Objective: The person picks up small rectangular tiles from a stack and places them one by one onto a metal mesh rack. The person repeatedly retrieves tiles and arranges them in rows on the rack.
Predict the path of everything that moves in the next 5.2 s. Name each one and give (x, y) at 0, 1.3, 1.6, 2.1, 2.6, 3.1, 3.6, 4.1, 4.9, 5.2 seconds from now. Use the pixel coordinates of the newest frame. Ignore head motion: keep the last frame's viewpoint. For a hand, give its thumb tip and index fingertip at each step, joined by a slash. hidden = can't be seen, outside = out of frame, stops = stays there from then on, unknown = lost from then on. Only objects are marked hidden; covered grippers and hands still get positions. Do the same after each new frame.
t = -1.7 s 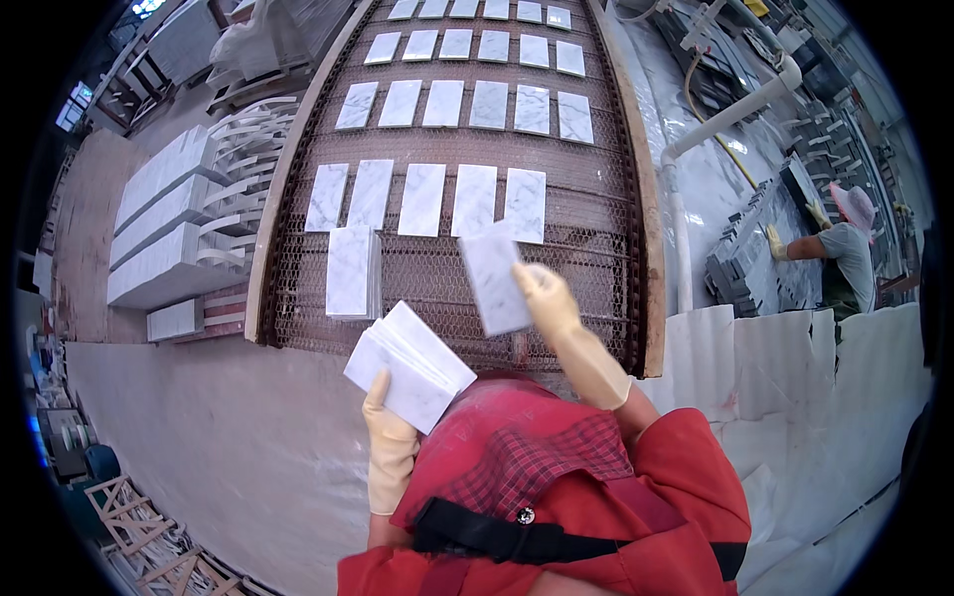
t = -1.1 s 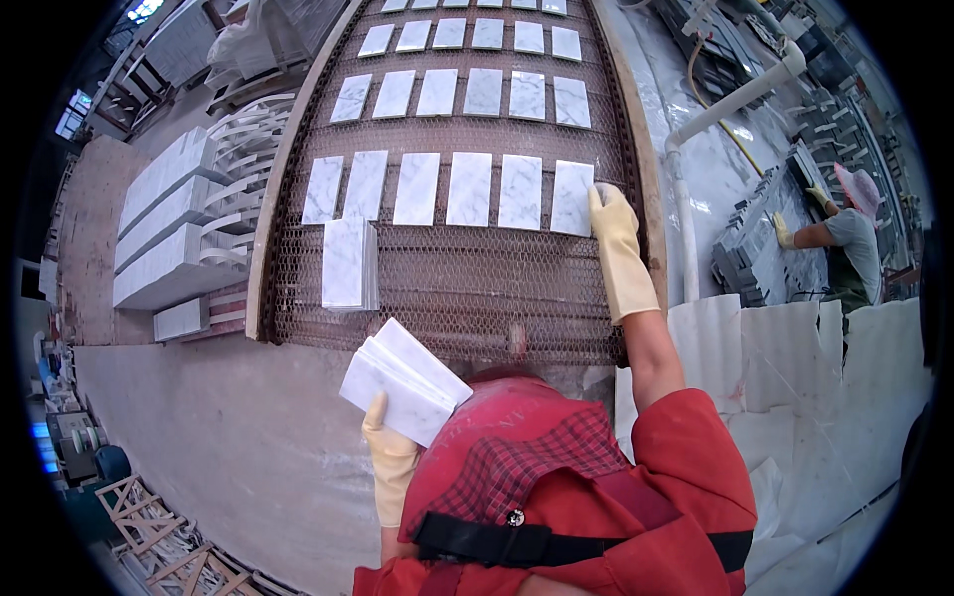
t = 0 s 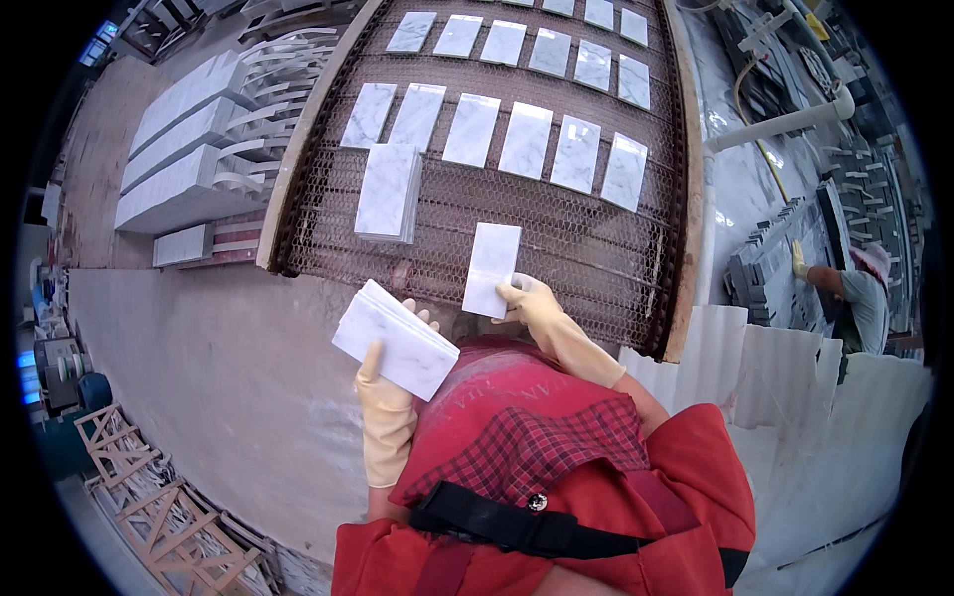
grey-veined marble tile: hidden (499, 293) (545, 278) (544, 270) stops
white marble tile: hidden hidden (568, 270) (574, 273) (598, 289) stops
white marble tile: (394, 346) (459, 319) (435, 318) (432, 325) (442, 326) (462, 327) (484, 323) (438, 255) (436, 245) (437, 246)
left hand: (372, 341)/(390, 302) (434, 294)/(462, 288) (408, 304)/(426, 291) (407, 312)/(418, 299) (414, 308)/(427, 297) (438, 306)/(455, 297) (468, 319)/(467, 305) (428, 254)/(426, 244) (449, 284)/(441, 253) (450, 283)/(444, 254)
right hand: (498, 282)/(491, 282) (506, 298)/(503, 301) (549, 273)/(547, 281) (574, 263)/(568, 272) (610, 285)/(608, 288) (525, 321)/(516, 324) (496, 330)/(496, 331) (526, 310)/(513, 303) (538, 318)/(526, 312) (534, 316)/(522, 311)

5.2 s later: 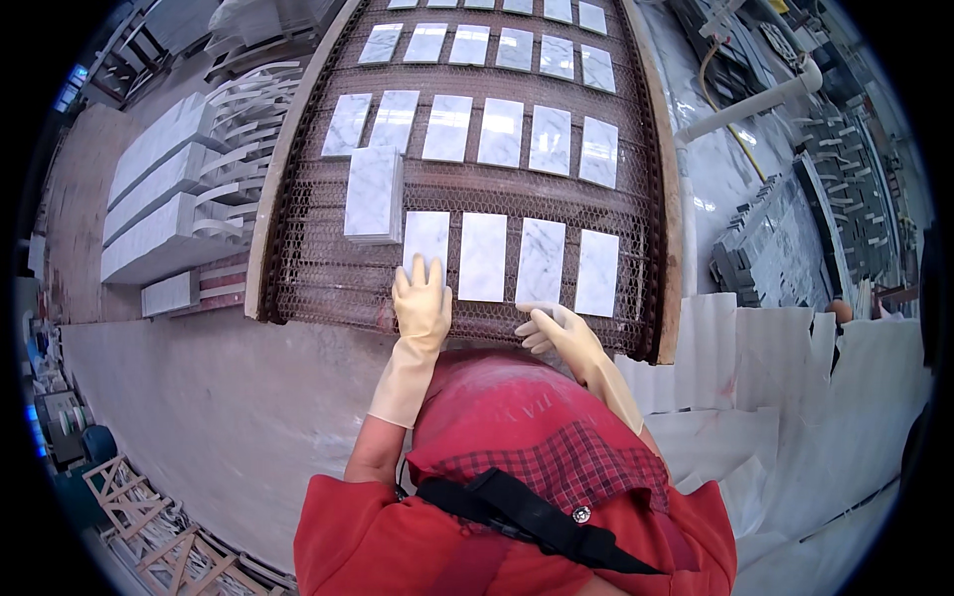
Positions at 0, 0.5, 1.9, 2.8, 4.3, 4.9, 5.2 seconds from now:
stack of marble tiles: (373, 192) (375, 191) (500, 316) (535, 316) (531, 308) stops
white marble tile: hidden hidden (378, 198) (388, 188) (364, 301) (380, 313) (345, 318)
left hand: (444, 289)/(435, 259) (406, 220)/(372, 184) (501, 346)/(494, 282) (402, 195)/(367, 157) (377, 321)/(345, 277) (395, 334)/(371, 295) (363, 336)/(334, 303)
right hand: (537, 310)/(523, 308) (537, 312)/(524, 310) (497, 316)/(494, 304) (528, 325)/(542, 305) (522, 319)/(538, 291) stops

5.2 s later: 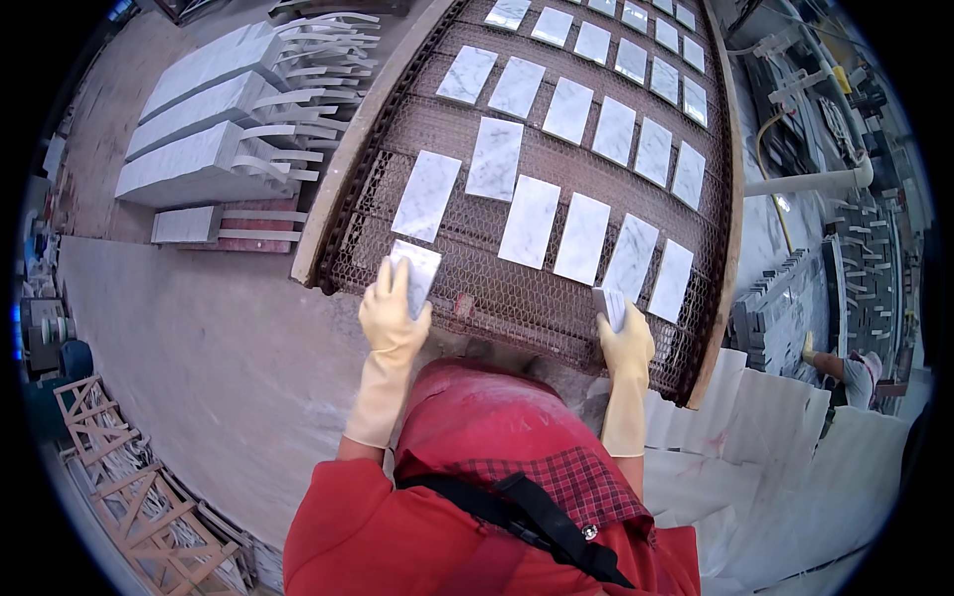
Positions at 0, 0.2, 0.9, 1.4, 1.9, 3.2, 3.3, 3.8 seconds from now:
grey-veined marble tile: (495, 158) (495, 158) (495, 158) (495, 158) (495, 146) (479, 190) (480, 189) (477, 199)
white marble tile: (410, 279) (400, 274) (385, 276) stops
left hand: (422, 304)/(402, 258) (411, 299)/(395, 254) (440, 209)/(424, 184) (449, 192)/(435, 162) (512, 163)/(492, 135) (489, 205)/(479, 155) (492, 202)/(478, 154) (480, 318)/(469, 273)

